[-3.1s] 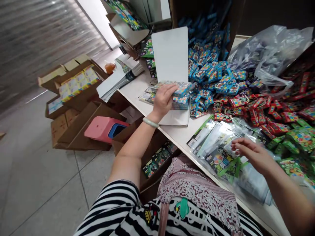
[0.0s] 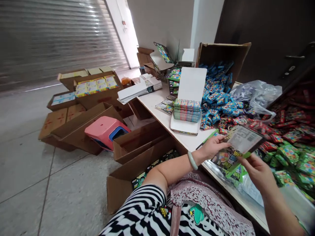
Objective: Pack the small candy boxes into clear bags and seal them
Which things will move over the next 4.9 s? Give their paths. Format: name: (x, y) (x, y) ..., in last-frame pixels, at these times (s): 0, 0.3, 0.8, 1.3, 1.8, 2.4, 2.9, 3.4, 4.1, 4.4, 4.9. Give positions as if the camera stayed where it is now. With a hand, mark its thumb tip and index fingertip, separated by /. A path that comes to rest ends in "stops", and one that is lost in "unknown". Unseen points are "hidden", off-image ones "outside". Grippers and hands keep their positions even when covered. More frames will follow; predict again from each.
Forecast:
clear bag with black and green print: (236, 149) (233, 155) (240, 170) (237, 172) (237, 171) (234, 170) (234, 172) (246, 173) (241, 175) (242, 174) (241, 172)
blank white sticker backing sheet: (300, 203) (300, 203) (300, 203) (300, 203) (300, 203) (300, 203) (300, 203) (300, 203) (302, 197) (314, 196) (314, 196)
left hand: (233, 145)/(233, 141) (232, 141)/(232, 138) (237, 162)/(239, 142) (236, 154)/(235, 156) (242, 158)/(238, 155) (233, 161)/(236, 160) (235, 162)/(235, 161) (248, 161)/(247, 159) (241, 159)/(237, 157) (242, 159)/(240, 159) (244, 158)/(241, 161)
right hand: (237, 156)/(236, 152) (239, 158)/(238, 161) (252, 173)/(264, 165) (251, 165)/(251, 168) (248, 164)/(250, 165) (248, 164)/(246, 166) (245, 168)/(245, 169) (257, 165)/(256, 166) (307, 189)/(303, 189) outside (246, 158)/(248, 162)

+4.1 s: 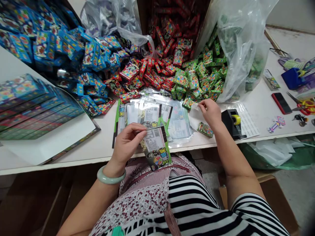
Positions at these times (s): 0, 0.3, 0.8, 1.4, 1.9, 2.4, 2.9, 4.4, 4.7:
clear bag with black and green print: (157, 148) (156, 147) (151, 150) (155, 152) (138, 124) (139, 124) (133, 127) (143, 135) (140, 134)
small green candy box: hidden hidden (183, 106) (183, 106) (189, 104) (189, 102) (154, 121) (164, 133) (157, 128)
blank white sticker backing sheet: (199, 115) (201, 122) stops
left hand: (147, 131)/(144, 131) (148, 131)/(147, 131) (145, 133)/(147, 135) (152, 137)/(151, 129) (118, 127)/(109, 120) (123, 129)/(114, 119) (149, 127)/(152, 121) (146, 146)/(141, 121) (146, 146)/(136, 120)
right hand: (200, 105)/(199, 106) (210, 99)/(209, 99) (146, 131)/(153, 130) (148, 132)/(150, 129) (195, 102)/(195, 101) (191, 102)/(192, 101) (162, 118)/(162, 107) (169, 140)/(159, 125) (161, 140)/(152, 116)

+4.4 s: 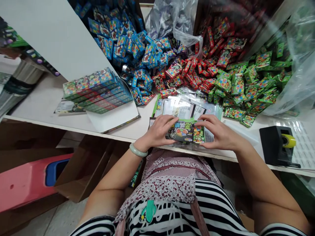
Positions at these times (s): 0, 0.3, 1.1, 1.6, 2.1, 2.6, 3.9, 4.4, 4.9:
clear bag with black and green print: (177, 130) (175, 129) (150, 122) (146, 117) (154, 120) (157, 121) (142, 114) (148, 120) (152, 121)
small green candy box: (198, 134) (192, 128) hidden hidden hidden hidden hidden hidden hidden
small red candy box: (168, 92) (168, 92) (166, 94) (169, 88) (174, 98) (171, 112) hidden hidden hidden
small purple candy box: hidden hidden hidden hidden hidden hidden (177, 56) (181, 112) (180, 109)
left hand: (176, 141)/(178, 117) (176, 141)/(174, 115) (157, 134)/(148, 110) (154, 129)/(140, 106) (161, 131)/(150, 107) (162, 131)/(152, 109) (150, 124)/(136, 101) (157, 129)/(146, 107) (158, 134)/(149, 110)
right hand: (200, 142)/(194, 125) (192, 139)/(190, 115) (167, 96)/(167, 92) (174, 89)/(174, 76) (184, 98)/(188, 80) (175, 113)/(174, 102) (179, 62)/(180, 56) (188, 110)/(186, 102) (183, 120)/(175, 102)

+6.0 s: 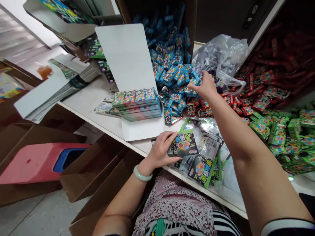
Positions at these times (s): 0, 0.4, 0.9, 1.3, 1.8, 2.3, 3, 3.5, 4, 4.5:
clear bag with black and green print: (179, 144) (172, 141) (188, 145) (191, 150) (189, 152) (193, 148) (208, 191) (211, 196) stops
small blue candy box: (196, 81) (200, 100) (225, 134) (212, 149) (211, 154) (211, 159) (212, 166) (216, 174) (213, 177) hidden
left hand: (181, 157)/(177, 132) (176, 153)/(171, 128) (189, 159)/(188, 134) (192, 162)/(191, 138) (189, 163)/(190, 141) (198, 165)/(191, 138) (203, 181)/(202, 162) (210, 174)/(207, 169) (208, 176)/(204, 176) (208, 179)/(208, 175)
right hand: (190, 85)/(198, 75) (204, 95)/(204, 93) (231, 126)/(232, 123) (212, 138)/(212, 139) (212, 144)/(213, 146) (209, 154)/(209, 143) (221, 174)/(221, 170) (223, 179)/(226, 178) (220, 185)/(222, 184) (222, 181)/(224, 182)

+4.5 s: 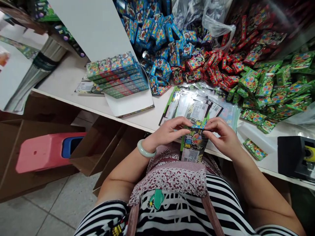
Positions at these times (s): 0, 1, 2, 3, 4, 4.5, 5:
clear bag with black and green print: (193, 144) (186, 135) (184, 136) (183, 132) stops
blank white sticker backing sheet: (257, 140) outside hidden hidden hidden hidden hidden
sheet of oval stickers: hidden hidden outside outside (230, 143) (225, 148) (225, 147)
left hand: (192, 130)/(193, 128) (185, 117)/(182, 112) (184, 116)/(179, 112) (182, 110)/(180, 109) (229, 124)/(230, 114) (228, 130)/(230, 128) (227, 128)/(222, 127)
right hand: (205, 131)/(207, 132) outside outside outside (260, 133)/(261, 129) (250, 141)/(251, 137) (249, 140)/(248, 139)

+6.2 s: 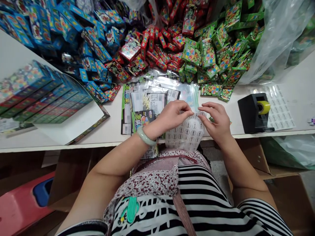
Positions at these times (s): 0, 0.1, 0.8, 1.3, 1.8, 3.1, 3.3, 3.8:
left hand: (192, 112)/(189, 116) (193, 112)/(189, 116) (182, 110)/(182, 110) (182, 111)/(182, 112) (183, 112)/(183, 112) (183, 114)/(183, 114) stops
right hand: (199, 115)/(197, 110) (198, 115)/(196, 112) (196, 113)/(194, 111) (194, 113)/(195, 114) (194, 113)/(195, 114) (187, 114)/(187, 114) (186, 115)/(188, 116) (188, 116)/(188, 117)

